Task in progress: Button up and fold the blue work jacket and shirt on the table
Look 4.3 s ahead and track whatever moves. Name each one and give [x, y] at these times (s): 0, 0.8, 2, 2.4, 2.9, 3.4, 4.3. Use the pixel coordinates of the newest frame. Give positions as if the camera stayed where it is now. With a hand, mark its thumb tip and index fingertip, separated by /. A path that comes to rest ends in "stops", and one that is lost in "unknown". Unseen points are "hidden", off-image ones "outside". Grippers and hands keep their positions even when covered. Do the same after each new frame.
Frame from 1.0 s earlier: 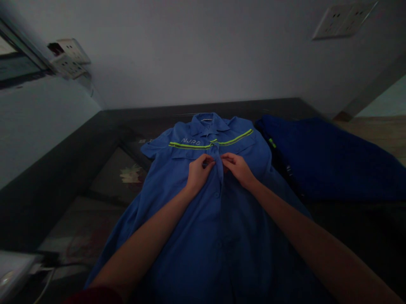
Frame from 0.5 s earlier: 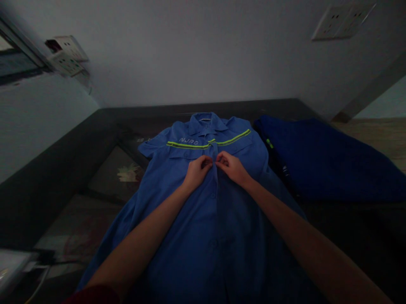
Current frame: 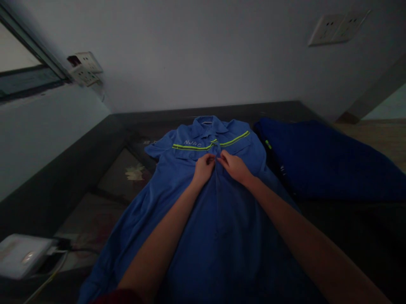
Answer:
left hand: [214, 162]/[218, 159] [215, 160]/[213, 159] [214, 160]/[218, 156] [214, 159]/[216, 157] [211, 161]/[213, 156] [210, 168]/[211, 167] [215, 164]/[216, 164]

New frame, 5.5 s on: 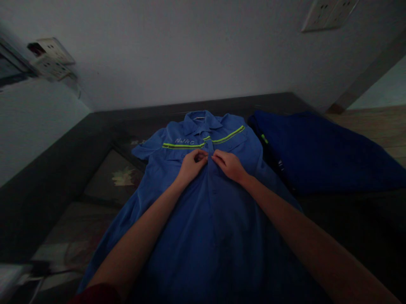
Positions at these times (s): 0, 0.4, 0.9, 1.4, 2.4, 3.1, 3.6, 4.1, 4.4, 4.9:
left hand: [208, 157]/[208, 157] [211, 159]/[208, 162] [209, 161]/[207, 165] [210, 159]/[208, 163] [209, 158]/[210, 156] [199, 177]/[205, 168] [203, 194]/[206, 187] [208, 196]/[208, 193] [209, 196]/[207, 197] [209, 195]/[210, 195]
right hand: [211, 158]/[214, 163] [212, 156]/[215, 163] [213, 155]/[217, 162] [210, 155]/[217, 162] [211, 157]/[216, 161] [208, 203]/[214, 194] [221, 200]/[220, 199] [218, 196]/[218, 196] stops

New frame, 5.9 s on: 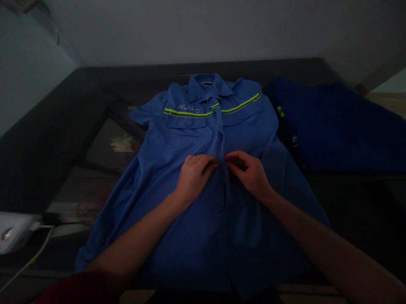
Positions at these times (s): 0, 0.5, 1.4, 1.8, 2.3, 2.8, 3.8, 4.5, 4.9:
blue work shirt with neon yellow stripe: [212, 158] [212, 158] [212, 157] [212, 156] [212, 157] [212, 157] [211, 157] [211, 161] [212, 167]
left hand: [216, 164]/[217, 163] [216, 165]/[218, 165] [221, 165]/[213, 175] [217, 163]/[213, 175] [217, 164]/[215, 173] [218, 168]/[217, 169] [219, 167]/[216, 170] [217, 166]/[215, 168] [212, 204]/[210, 205]
right hand: [225, 164]/[223, 161] [222, 166]/[223, 162] [222, 164]/[222, 167] [220, 166]/[222, 167] [221, 164]/[220, 167] [223, 157]/[226, 165] [223, 159]/[226, 166] [223, 162]/[232, 169] [216, 227]/[219, 215]

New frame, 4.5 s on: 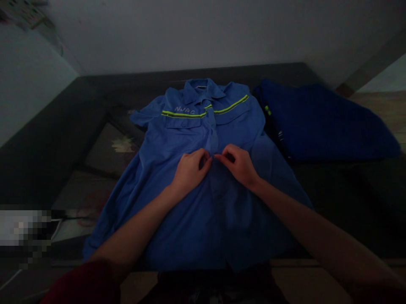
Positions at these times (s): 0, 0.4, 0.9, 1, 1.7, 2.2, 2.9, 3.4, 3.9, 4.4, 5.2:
left hand: [210, 159]/[209, 161] [206, 190]/[204, 192] [212, 194]/[209, 190] [212, 191]/[210, 187] [212, 186]/[217, 184] [214, 187]/[216, 186] [218, 195]/[212, 192] [216, 189]/[214, 190] stops
right hand: [215, 154]/[224, 161] [211, 212]/[214, 202] [225, 191]/[228, 194] [226, 188]/[228, 191] [227, 181]/[227, 181] [224, 185]/[225, 187] [227, 191]/[228, 192] [227, 187]/[230, 192] [224, 191]/[227, 195] [221, 193]/[224, 189] [222, 189]/[219, 187]

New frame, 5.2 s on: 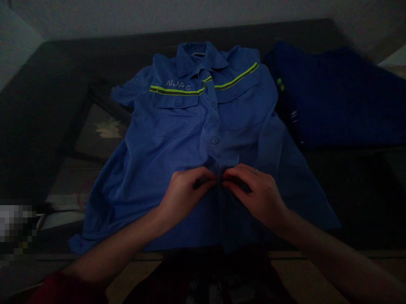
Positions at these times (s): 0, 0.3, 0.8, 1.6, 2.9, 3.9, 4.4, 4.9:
left hand: [214, 182]/[217, 183] [218, 181]/[218, 168] [218, 180]/[216, 170] [211, 177]/[207, 181] [216, 190]/[207, 195] [217, 183]/[213, 187] [215, 179]/[211, 184] [222, 204]/[219, 204]
right hand: [224, 181]/[220, 180] [224, 182]/[220, 182] [223, 185]/[220, 184] [227, 183]/[224, 186] [221, 184]/[225, 189] [222, 183]/[226, 182] [219, 231]/[224, 223] [238, 231]/[238, 234]

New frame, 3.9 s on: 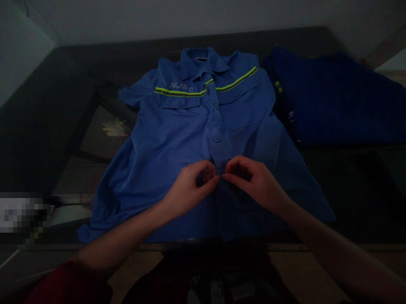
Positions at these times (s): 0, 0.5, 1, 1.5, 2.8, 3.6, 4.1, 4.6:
left hand: [218, 176]/[214, 180] [215, 173]/[212, 178] [222, 195]/[220, 196] [222, 218]/[224, 220] [223, 207]/[223, 206] [225, 210]/[226, 212] [226, 209]/[226, 211] [220, 205]/[220, 207]
right hand: [222, 175]/[226, 176] [219, 219]/[224, 213] [237, 221]/[238, 224] [251, 200]/[253, 202] [238, 200]/[237, 203] [236, 203]/[239, 208] [233, 204]/[234, 207] [232, 206]/[229, 206]

